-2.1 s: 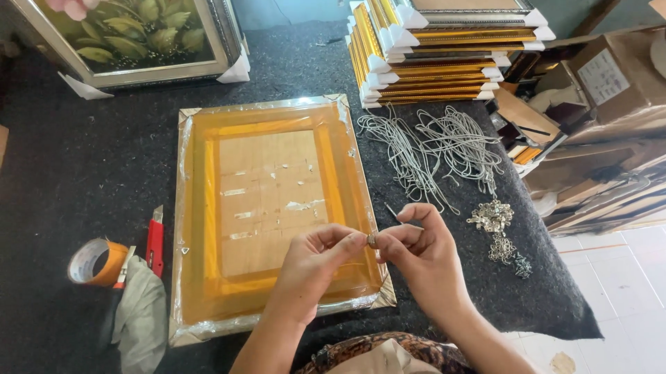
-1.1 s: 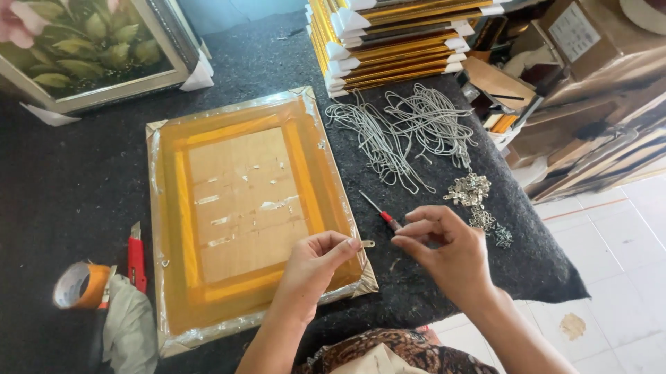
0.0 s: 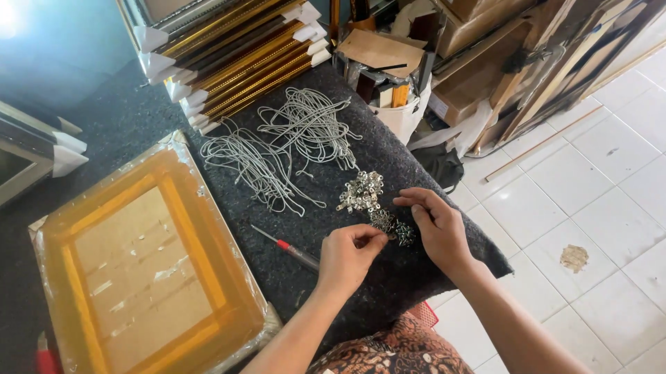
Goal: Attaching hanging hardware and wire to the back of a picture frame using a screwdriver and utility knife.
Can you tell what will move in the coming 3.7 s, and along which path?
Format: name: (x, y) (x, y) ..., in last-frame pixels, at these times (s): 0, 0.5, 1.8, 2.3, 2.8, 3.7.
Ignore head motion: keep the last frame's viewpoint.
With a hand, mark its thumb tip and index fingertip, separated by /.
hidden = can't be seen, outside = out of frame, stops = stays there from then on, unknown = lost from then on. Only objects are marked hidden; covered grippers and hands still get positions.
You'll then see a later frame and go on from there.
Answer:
screwdriver with red and clear handle: (284, 246) (284, 246) (234, 292) (157, 345) (116, 348) (103, 345)
small metal hanger plate: (391, 237) (355, 189) hidden hidden hidden hidden
left hand: (384, 237)/(386, 235) (351, 195)/(355, 188) outside outside outside outside
right hand: (418, 208)/(403, 189) (413, 203)/(400, 196) (214, 346)/(201, 313) outside outside outside

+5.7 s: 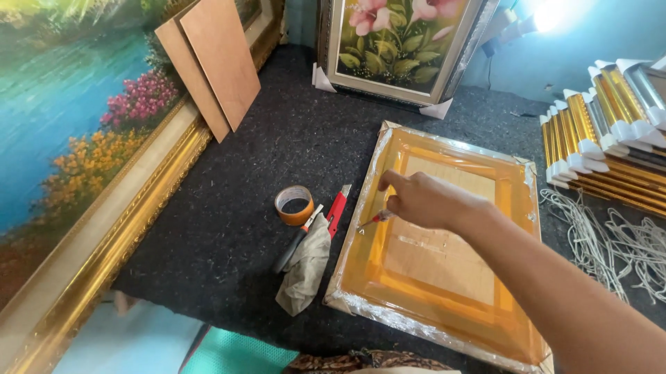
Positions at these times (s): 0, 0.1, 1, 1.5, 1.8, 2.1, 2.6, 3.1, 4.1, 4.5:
screwdriver with red and clear handle: (379, 217) (378, 217) (371, 214) (373, 210) (371, 211) (371, 210) (370, 214) (374, 211) (370, 208) (368, 209)
right hand: (386, 204)/(387, 194) (386, 202)/(390, 191) (379, 213)/(382, 201) (373, 179)/(409, 200) (374, 209)/(394, 201) (368, 194)/(397, 199) (378, 209)/(388, 202) (371, 178)/(408, 202) (367, 195)/(382, 198) (360, 195)/(374, 192)

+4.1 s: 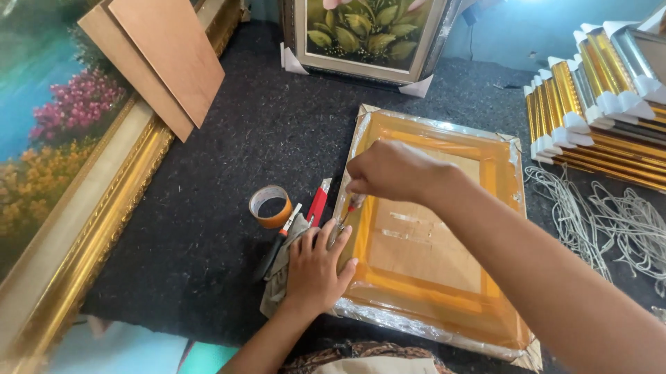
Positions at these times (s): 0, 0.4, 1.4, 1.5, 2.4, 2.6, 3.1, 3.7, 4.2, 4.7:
screwdriver with red and clear handle: (354, 205) (352, 206) (353, 208) (354, 207) (352, 209) (351, 207) (349, 206) (353, 205) (354, 204) (379, 222)
left hand: (353, 262)/(348, 230) (351, 260)/(344, 237) (346, 234)/(333, 221) (342, 232)/(334, 220) (338, 232)/(336, 222) stops
right hand: (350, 190)/(366, 192) (342, 193)/(358, 187) (360, 187)/(368, 184) (351, 187)/(351, 178) (354, 193)/(360, 196) (355, 205)/(346, 209) (349, 191)/(340, 175) (361, 188)/(359, 180) (363, 205)/(354, 185) (387, 232)/(386, 220)

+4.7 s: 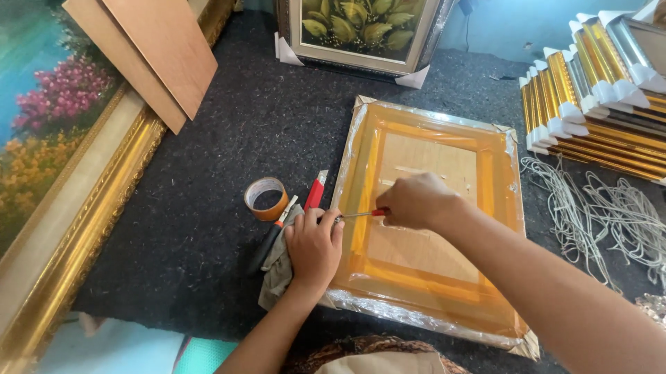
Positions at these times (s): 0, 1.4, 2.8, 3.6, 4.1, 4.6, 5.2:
screwdriver with red and clear handle: (378, 212) (419, 211) stops
small metal ring hanger: (338, 218) (391, 271) outside outside outside outside outside
left hand: (341, 224)/(338, 215) (383, 277)/(387, 274) outside outside outside outside outside
right hand: (386, 221)/(384, 210) (396, 273)/(393, 265) outside outside outside outside outside

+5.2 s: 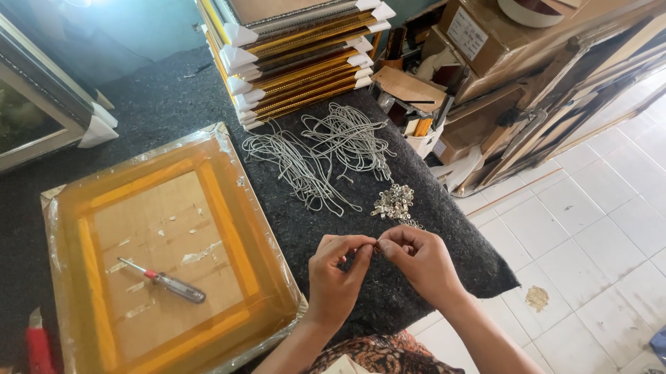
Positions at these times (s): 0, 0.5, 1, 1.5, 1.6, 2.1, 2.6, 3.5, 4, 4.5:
left hand: (372, 248)/(375, 243) (377, 252)/(374, 249) (374, 247)/(370, 245) (373, 245)/(369, 245) (373, 246)/(370, 244) (371, 247)/(368, 239) (371, 246)/(368, 244) (374, 249)/(371, 251) (373, 251)/(373, 256) (374, 250)/(377, 249)

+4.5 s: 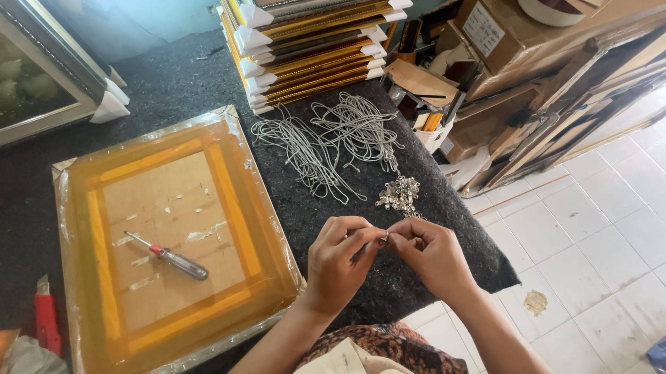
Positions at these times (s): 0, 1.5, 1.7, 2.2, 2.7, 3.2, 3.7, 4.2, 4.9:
small metal ring hanger: (384, 238) (375, 248) (373, 245) (376, 242) (371, 244) (379, 252) (378, 244) (377, 229) (375, 238)
left hand: (380, 237)/(383, 236) (372, 246)/(370, 242) (368, 244)/(369, 238) (369, 239)/(371, 239) (368, 243)/(364, 247) (376, 250)/(375, 252) (378, 245)/(371, 250) (378, 237)/(374, 236) (364, 238)/(371, 241)
right hand: (387, 237)/(386, 246) (380, 249)/(380, 251) (375, 245)/(380, 250) (377, 243)/(381, 249) (376, 247)/(376, 252) (382, 246)/(384, 251) (381, 236)/(384, 254) (385, 227)/(380, 229) (381, 235)/(378, 229)

